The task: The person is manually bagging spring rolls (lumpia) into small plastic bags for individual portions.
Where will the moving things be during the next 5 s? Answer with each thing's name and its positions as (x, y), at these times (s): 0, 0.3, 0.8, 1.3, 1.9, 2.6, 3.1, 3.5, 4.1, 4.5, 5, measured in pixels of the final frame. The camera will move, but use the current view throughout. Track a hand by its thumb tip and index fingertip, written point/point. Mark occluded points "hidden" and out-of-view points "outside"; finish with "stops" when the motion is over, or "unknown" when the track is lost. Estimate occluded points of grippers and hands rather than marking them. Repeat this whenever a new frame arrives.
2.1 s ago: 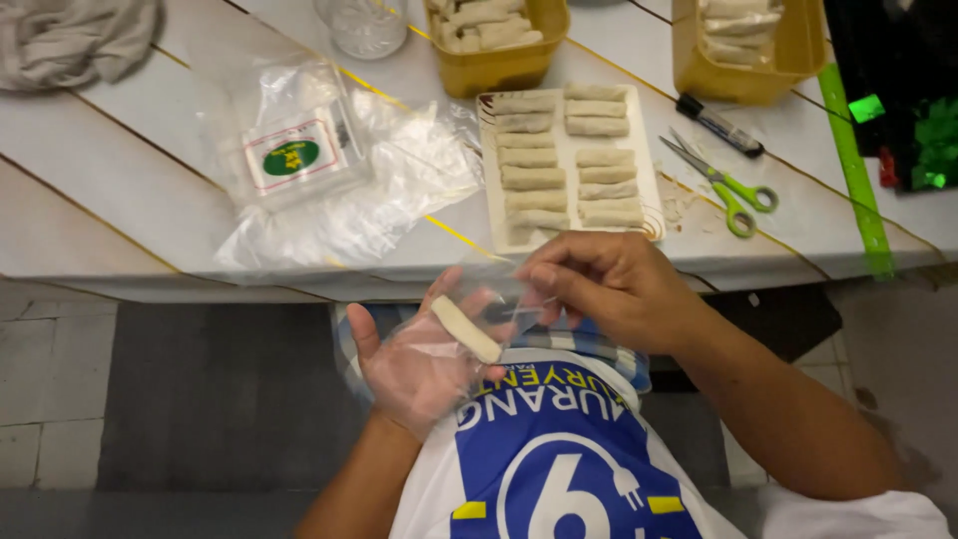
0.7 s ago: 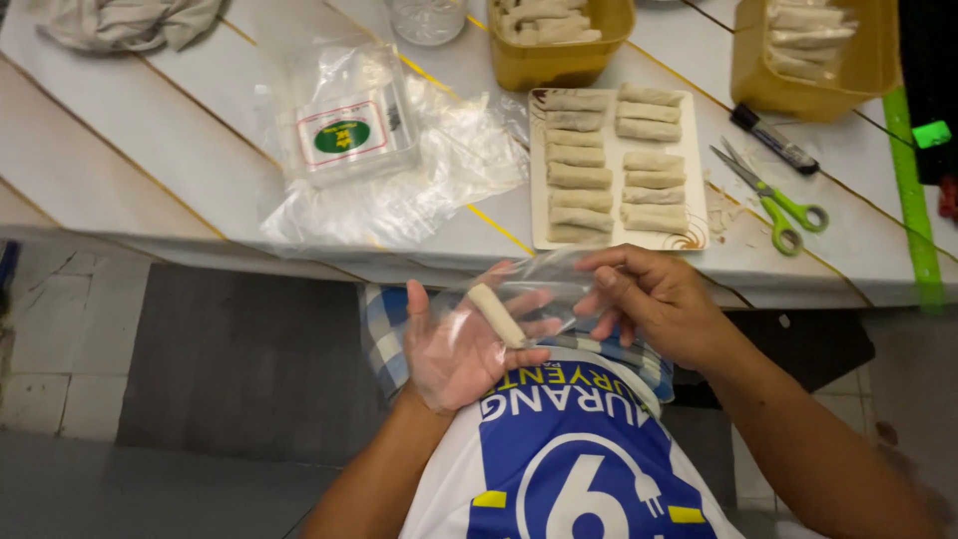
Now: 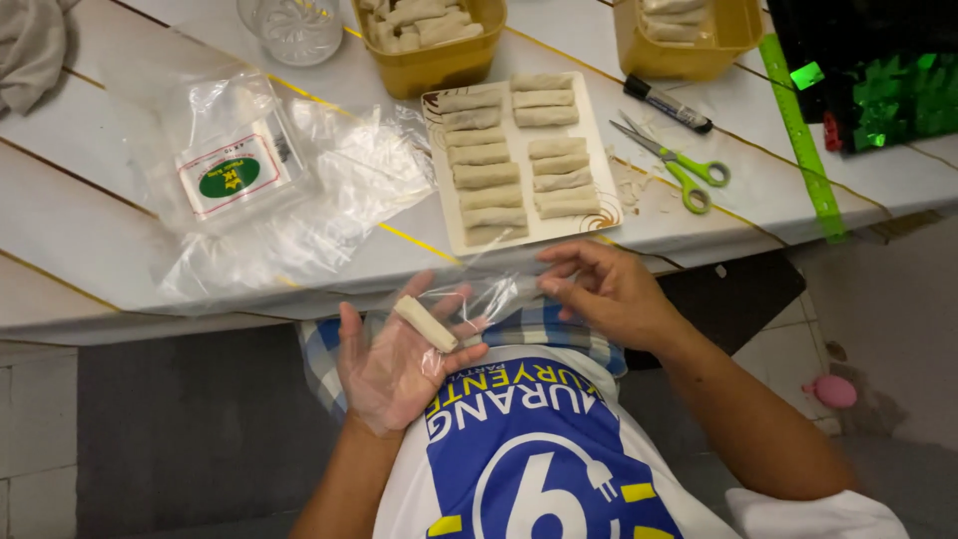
small clear plastic bag: (446, 322) (443, 319) (438, 324) (439, 326) (440, 327) (439, 329) (436, 332) (434, 333) (427, 339) (425, 336) (411, 339)
pale spring roll: (569, 210) (569, 210) (559, 218) (560, 223) (540, 240) (505, 263) (490, 264) (484, 273) (471, 286) (463, 293) (440, 301)
right hand: (543, 289)/(538, 257) (588, 222)/(584, 197) (570, 224)/(572, 210) (573, 226)/(580, 214) (552, 251)/(547, 238) (517, 259)/(513, 250) (518, 261)/(506, 248) (512, 259)/(497, 265) (489, 289)/(482, 282) (484, 285)/(476, 284) (463, 283)/(461, 291)

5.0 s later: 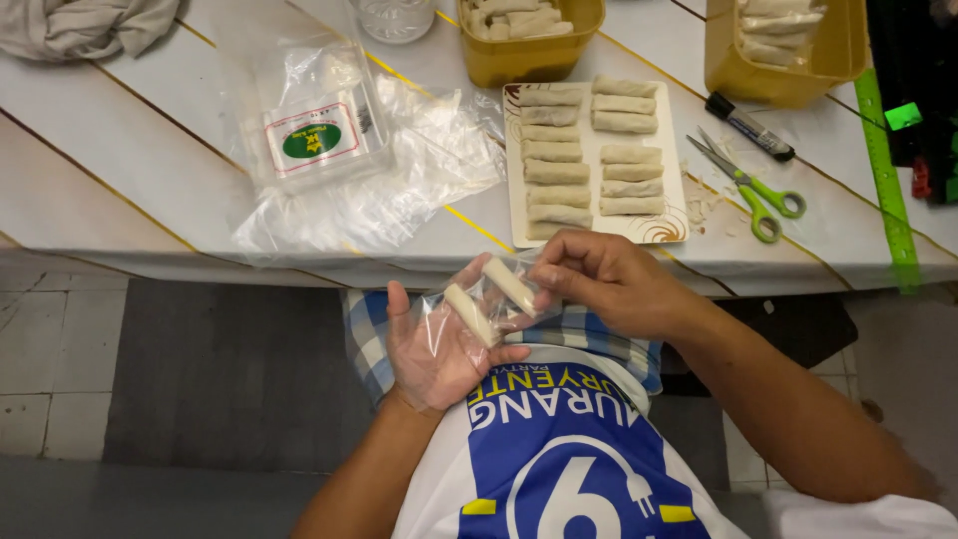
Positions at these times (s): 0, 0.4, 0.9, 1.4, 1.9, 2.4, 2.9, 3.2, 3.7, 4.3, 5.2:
small clear plastic bag: (473, 319) (464, 320) (452, 321) (453, 318) (455, 314) (460, 317) (459, 313) (459, 315) (477, 309) (465, 315) (473, 308)
pale spring roll: (472, 314) (459, 314) (449, 318) (446, 311) (453, 314) (455, 305) (453, 305) (453, 306) (474, 307) stops
pale spring roll: (510, 286) (497, 285) (483, 283) (482, 291) (484, 295) (488, 294) (488, 292) (485, 301) (508, 299) (495, 300) (501, 281)
left hand: (385, 286)/(487, 256) (369, 292)/(472, 253) (357, 297)/(467, 258) (353, 296)/(469, 255) (367, 291)/(478, 256) (377, 283)/(481, 265) (357, 286)/(480, 258) (356, 283)/(480, 251) (392, 278)/(480, 254) (391, 280)/(480, 265) (418, 276)/(486, 258)
right hand: (536, 272)/(532, 280) (533, 272)/(530, 279) (522, 253)/(513, 262) (536, 315)/(534, 296) (524, 308)/(523, 309) (531, 318)/(534, 331) (529, 296)/(537, 303) (533, 304)/(534, 315) (550, 299)/(548, 320) (531, 333)/(512, 329) (528, 304)/(515, 286)

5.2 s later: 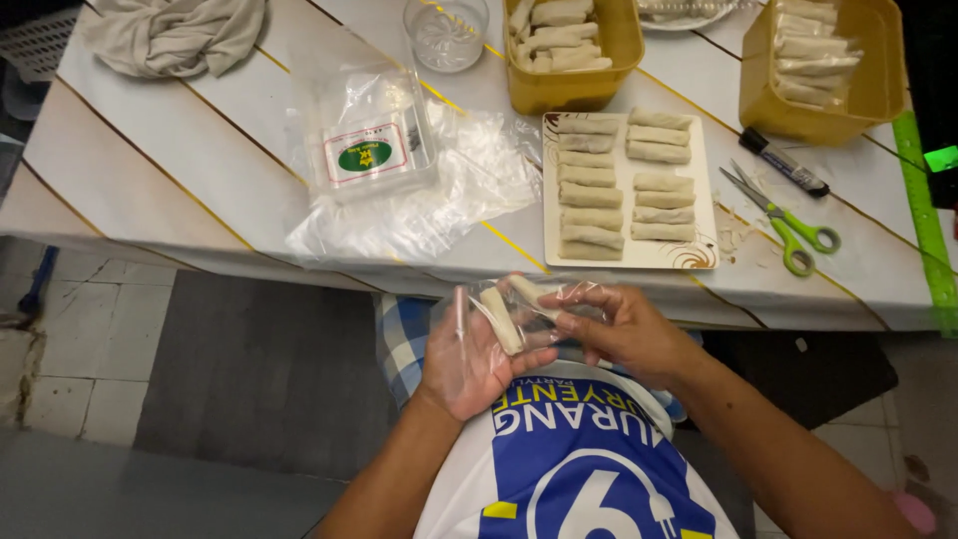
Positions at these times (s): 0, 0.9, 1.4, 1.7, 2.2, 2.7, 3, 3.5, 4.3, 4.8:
small clear plastic bag: (506, 320) (496, 326) (502, 326) (507, 326) (508, 324) (519, 327) (516, 329) (515, 330) (517, 315) (532, 306)
pale spring roll: (534, 296) (514, 321) (511, 316) (518, 319) (513, 320) (516, 325) (520, 327) (517, 329) (510, 326) (505, 316)
left hand: (456, 287)/(520, 275) (412, 295)/(512, 275) (418, 293)/(513, 273) (423, 296)/(520, 280) (420, 298)/(520, 277) (418, 293)/(513, 272) (421, 294)/(516, 277) (412, 294)/(510, 274) (433, 303)/(515, 286) (505, 329)/(509, 294)
right hand: (559, 320)/(547, 302) (546, 336)/(540, 339) (540, 368)/(521, 355) (555, 359)/(542, 345) (546, 349)/(531, 347) (561, 323)/(566, 349) (562, 332)/(571, 362) (555, 322)/(557, 352) (544, 289)/(508, 271) (563, 305)/(540, 271)

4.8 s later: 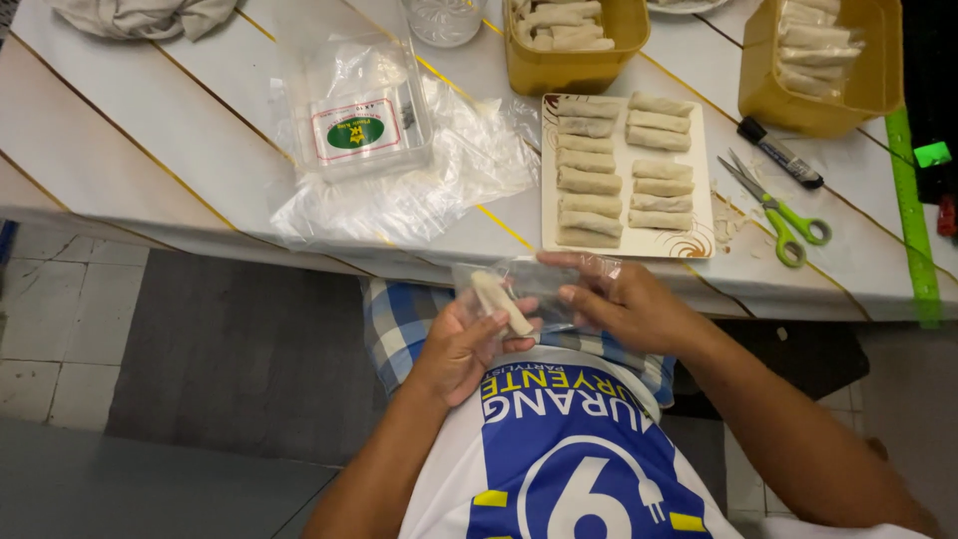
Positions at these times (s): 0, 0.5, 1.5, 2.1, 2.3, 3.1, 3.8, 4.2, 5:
left hand: (506, 317)/(509, 281) (479, 295)/(505, 285) (464, 291)/(499, 277) (512, 345)/(478, 258) (499, 309)/(482, 262) (443, 282)/(503, 276) (441, 284)/(478, 265) (443, 282)/(485, 264) (438, 283)/(462, 261)
right hand: (567, 292)/(543, 257) (586, 276)/(561, 238) (583, 296)/(559, 303) (596, 297)/(570, 311) (563, 339)/(553, 309) (573, 315)/(562, 336) (578, 320)/(563, 346) (589, 322)/(574, 349) (595, 315)/(580, 344)

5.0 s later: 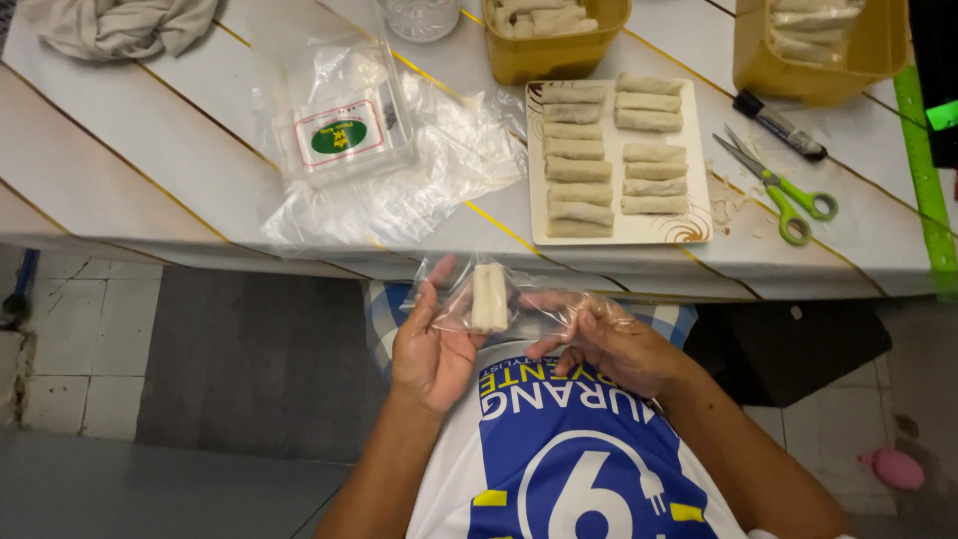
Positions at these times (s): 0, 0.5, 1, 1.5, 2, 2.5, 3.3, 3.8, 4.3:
left hand: (425, 285)/(450, 261) (419, 282)/(443, 254) (436, 284)/(457, 250) (428, 278)/(460, 254) (443, 291)/(478, 276) (428, 287)/(461, 267) (446, 288)/(481, 270) (464, 294)/(489, 269) (454, 288)/(490, 274)
right hand: (581, 310)/(568, 340) (578, 310)/(563, 344) (578, 306)/(558, 337) (578, 309)/(559, 343) (576, 314)/(563, 348) (565, 320)/(555, 356) (561, 330)/(556, 370) (564, 334)/(554, 371) (555, 332)/(550, 375)

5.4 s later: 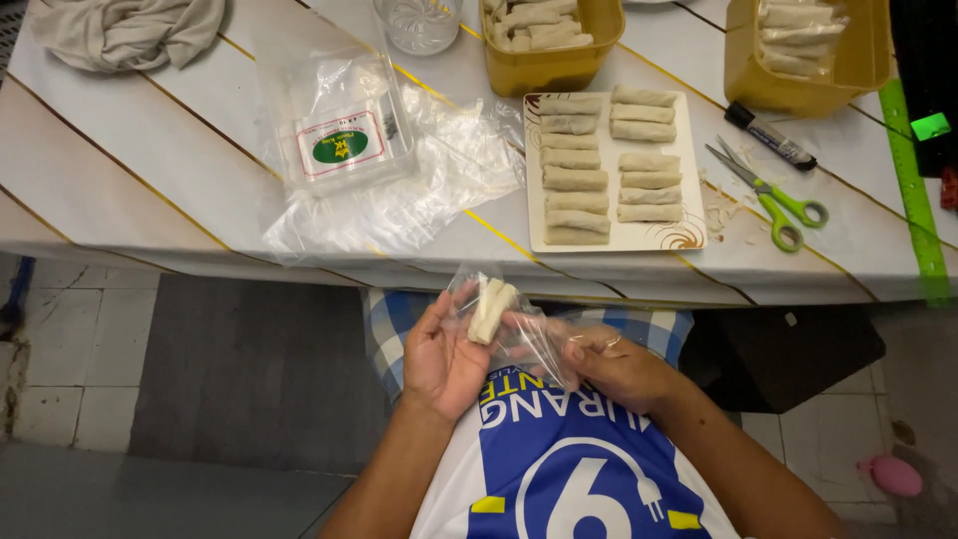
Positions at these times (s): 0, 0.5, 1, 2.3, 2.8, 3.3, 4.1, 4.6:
small clear plastic bag: (515, 322) (535, 309) (533, 297) (542, 309) (547, 296) (529, 291) stops
pale spring roll: (481, 308) (493, 297) (483, 308) (466, 324) (470, 315) stops
pale spring roll: (497, 311) (506, 294) (500, 304) (482, 321) (487, 312) stops
left hand: (447, 294)/(476, 279) (454, 293)/(484, 288) (487, 317)/(492, 291) (482, 316)/(493, 289) (489, 307)/(493, 290) (483, 298)/(486, 275) (483, 302)/(484, 275) (483, 301)/(484, 282)
right hand: (564, 348)/(574, 399) (533, 367)/(538, 353) (549, 319)/(556, 306) (593, 327)/(595, 325) (631, 293)/(632, 278) (680, 223)/(678, 196) (655, 227)/(661, 214) (739, 195)/(744, 169)

